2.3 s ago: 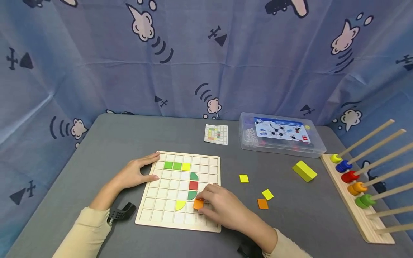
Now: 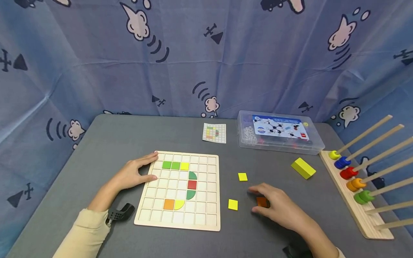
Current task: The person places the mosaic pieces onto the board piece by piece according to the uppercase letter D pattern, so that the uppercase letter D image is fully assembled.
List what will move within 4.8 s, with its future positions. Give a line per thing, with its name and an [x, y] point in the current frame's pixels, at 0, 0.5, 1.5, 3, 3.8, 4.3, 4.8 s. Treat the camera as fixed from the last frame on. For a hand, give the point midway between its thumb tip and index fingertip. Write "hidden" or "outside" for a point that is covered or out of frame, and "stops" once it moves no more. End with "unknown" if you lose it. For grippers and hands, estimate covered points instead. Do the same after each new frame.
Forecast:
orange square tile: [262, 202] [262, 202] [217, 197] [158, 203] stops
right hand: [255, 199] [266, 203] [222, 198] [165, 206] [172, 200] [218, 192] [238, 205]

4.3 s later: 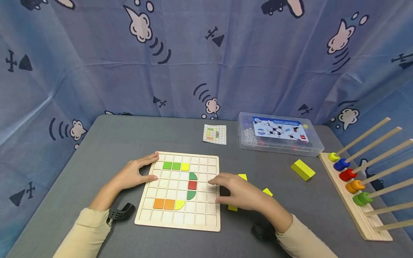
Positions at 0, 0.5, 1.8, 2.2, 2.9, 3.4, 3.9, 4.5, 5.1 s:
yellow square tile: [233, 208] [233, 208] [199, 190] [170, 190] [161, 191] stops
right hand: [218, 192] [238, 205] [206, 192] [178, 191] [169, 194] [170, 193] [169, 194] [198, 183] [246, 177]

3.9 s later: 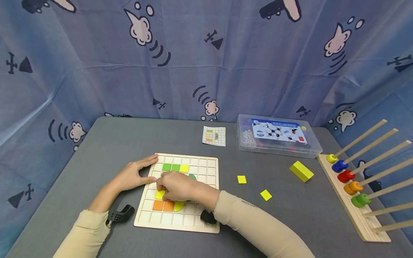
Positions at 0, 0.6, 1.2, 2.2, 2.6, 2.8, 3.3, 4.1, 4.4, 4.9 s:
yellow square tile: [241, 179] [241, 179] [242, 179] [193, 181] [167, 183] [164, 184] stops
right hand: [168, 196] [197, 184] [245, 179] [199, 181] [173, 185] [171, 185] [169, 187] [223, 178] [256, 184] [271, 195]

